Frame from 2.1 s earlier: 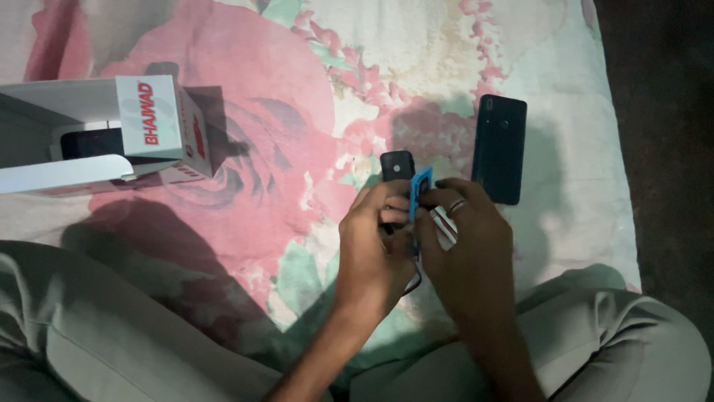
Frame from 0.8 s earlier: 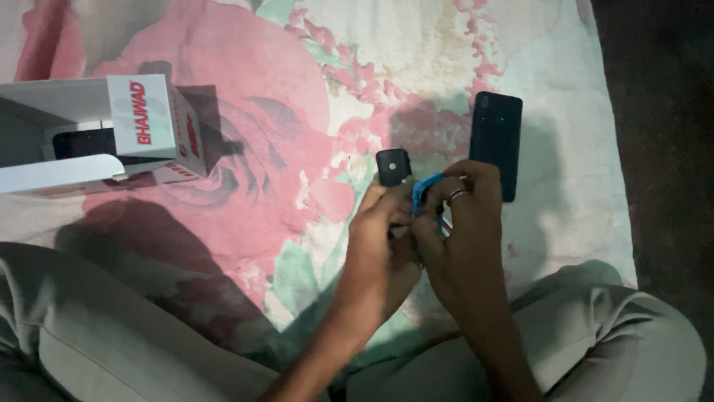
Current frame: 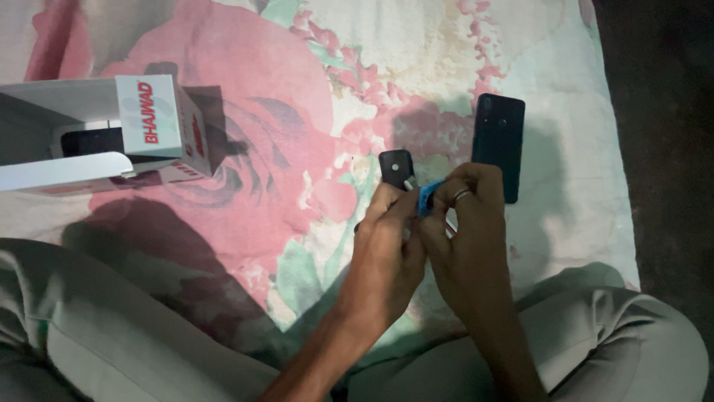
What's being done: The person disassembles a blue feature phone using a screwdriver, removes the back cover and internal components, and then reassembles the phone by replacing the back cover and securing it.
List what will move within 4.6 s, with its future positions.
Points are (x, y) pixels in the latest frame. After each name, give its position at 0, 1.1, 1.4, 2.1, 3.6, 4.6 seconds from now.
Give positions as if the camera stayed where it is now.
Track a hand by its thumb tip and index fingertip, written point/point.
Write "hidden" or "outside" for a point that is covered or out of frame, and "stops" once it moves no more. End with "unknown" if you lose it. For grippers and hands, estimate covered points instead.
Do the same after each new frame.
blue feature phone body: (426, 210) (430, 208) (464, 217) (176, 199) hidden hidden
small round black speaker: hidden hidden (473, 202) (177, 169) hidden hidden
left hand: (412, 234)/(421, 191) (418, 234)/(425, 192) (452, 219)/(463, 185) (160, 191)/(172, 172) unknown
right hand: (427, 217)/(441, 208) (439, 216)/(450, 210) (476, 209)/(484, 202) (207, 185)/(207, 164) unknown

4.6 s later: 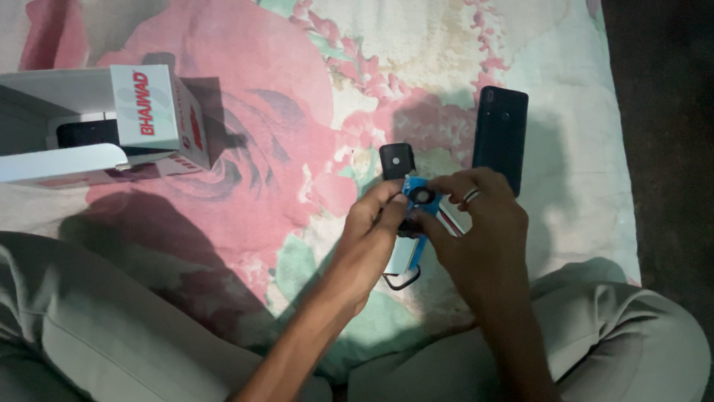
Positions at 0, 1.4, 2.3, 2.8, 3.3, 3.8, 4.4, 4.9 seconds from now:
blue feature phone body: (412, 223) (295, 200) (360, 226) (362, 228) (372, 232) (384, 238) (391, 250) (396, 241)
small round black speaker: (422, 195) (308, 143) (353, 181) (368, 194) (378, 202) (380, 206) stops
left hand: (401, 201)/(420, 194) (294, 184)/(315, 141) (351, 216)/(368, 189) (351, 213)/(365, 184) (361, 221)/(374, 191) (371, 224)/(376, 176) (378, 229)/(384, 203) (379, 224)/(382, 205)
right hand: (416, 214)/(432, 185) (297, 172)/(307, 162) (363, 203)/(378, 204) (365, 209)/(373, 201) (391, 211)/(387, 190) (403, 206)/(397, 192) (411, 222)/(409, 205) (405, 240)/(415, 206)

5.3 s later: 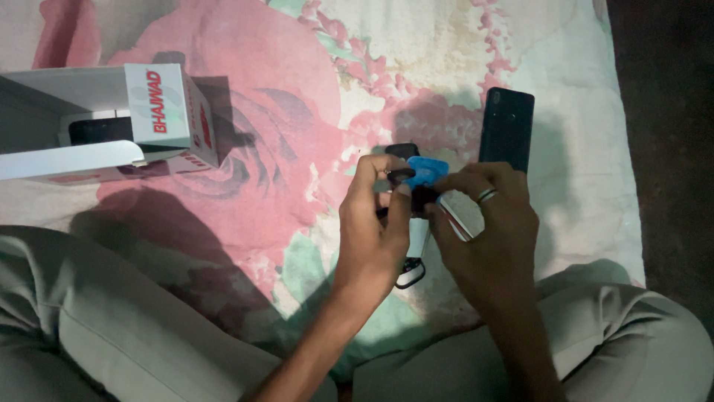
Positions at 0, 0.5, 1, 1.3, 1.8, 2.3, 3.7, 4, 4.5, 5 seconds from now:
blue feature phone body: (421, 207) (427, 196) (451, 187) (458, 186) (458, 189) (456, 203) (418, 198) (397, 189) (385, 182) (391, 180)
small round black speaker: (400, 174) (393, 178) (417, 172) (428, 174) (430, 179) (431, 191) (381, 203) (356, 195) (345, 181) (350, 182)
left hand: (405, 187)/(407, 168) (413, 181)/(405, 173) (443, 180)/(447, 144) (453, 179)/(459, 156) (450, 182)/(458, 158) (452, 193)/(459, 169) (401, 190)/(396, 174) (376, 177)/(379, 152) (366, 168)/(370, 140) (370, 165)/(375, 140)
right hand: (436, 209)/(446, 184) (437, 198)/(449, 186) (460, 190)/(463, 170) (466, 190)/(468, 167) (467, 194)/(469, 169) (467, 210)/(463, 184) (419, 232)/(434, 192) (411, 228)/(420, 186) (397, 217)/(402, 177) (405, 218)/(406, 174)

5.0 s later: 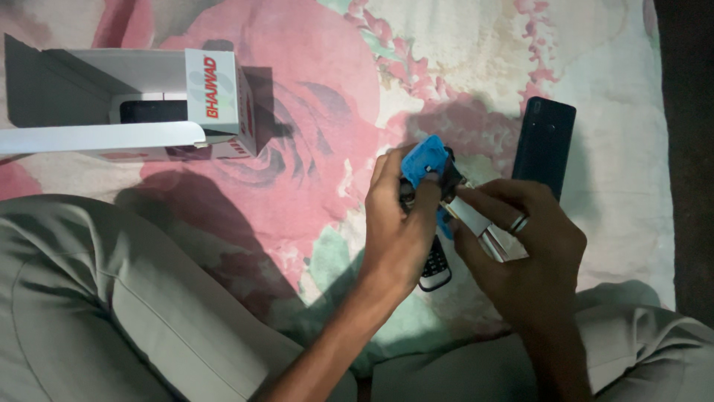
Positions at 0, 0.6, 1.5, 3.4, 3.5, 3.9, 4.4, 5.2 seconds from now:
blue feature phone body: (448, 192) (445, 191) (449, 189) hidden hidden (435, 190) (456, 200) (459, 208)
right hand: (459, 230)/(467, 187) (454, 230)/(461, 188) (449, 224)/(468, 186) (427, 247)/(454, 200) (407, 240)/(435, 191) (433, 238)/(464, 184) (445, 241)/(472, 194) (468, 241)/(458, 216)

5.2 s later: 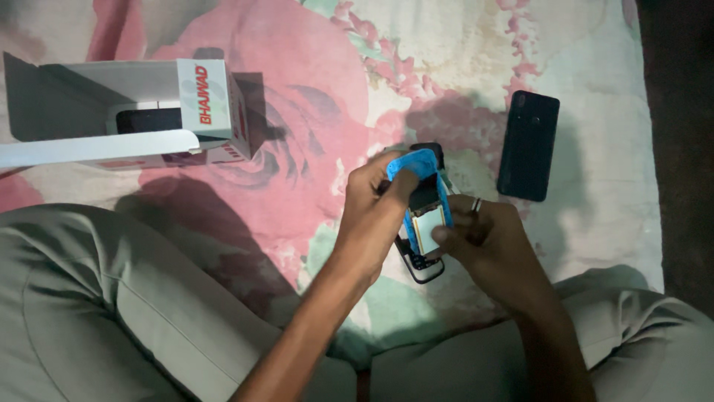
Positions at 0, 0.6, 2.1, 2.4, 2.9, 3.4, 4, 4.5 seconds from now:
blue feature phone body: (424, 202) (429, 204) (423, 214) (428, 216) (444, 201) (439, 201) (434, 202) (426, 208)
small round black speaker: hidden hidden hidden hidden (404, 181) (406, 168) (408, 161) (405, 157)
left hand: (417, 169)/(429, 175) (424, 172)/(434, 182) (419, 174)/(427, 186) (412, 171)/(428, 179) (396, 193)/(413, 169) (397, 167)/(406, 160) (400, 169)/(412, 147) (410, 158)/(403, 150)
right hand: (436, 234)/(427, 210) (430, 239)/(428, 212) (426, 261)/(437, 183) (428, 252)/(429, 195) (438, 242)/(442, 190) (433, 240)/(439, 187) (429, 241)/(436, 187) (424, 246)/(428, 191)

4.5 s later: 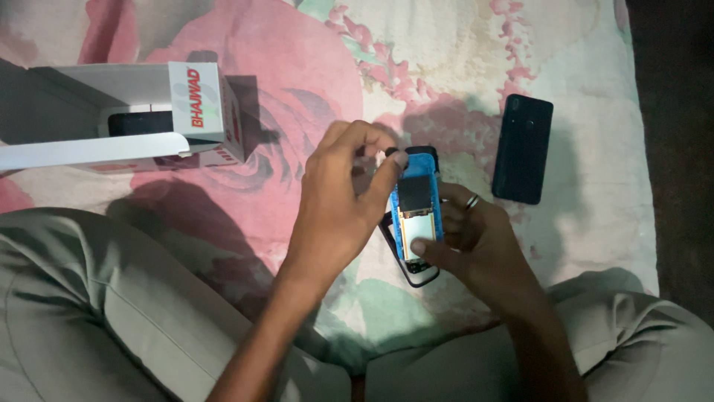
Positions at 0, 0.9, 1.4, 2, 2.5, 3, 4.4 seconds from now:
blue feature phone body: (417, 209) (413, 220) (421, 217) (424, 212) (429, 212) (428, 211) (425, 222)
small round black speaker: (394, 156) (395, 174) (404, 179) (409, 180) (415, 181) (412, 181) hidden
left hand: (398, 157)/(392, 149) (399, 175)/(398, 173) (398, 177)/(404, 168) (399, 178)/(408, 167) (387, 183)/(418, 167) (397, 176)/(411, 168) (395, 193)/(411, 183)
right hand: (414, 248)/(419, 192) (390, 253)/(413, 192) (403, 245)/(424, 198) (407, 236)/(428, 197) (410, 233)/(433, 198) (409, 233)/(433, 198) (405, 242)/(423, 186)

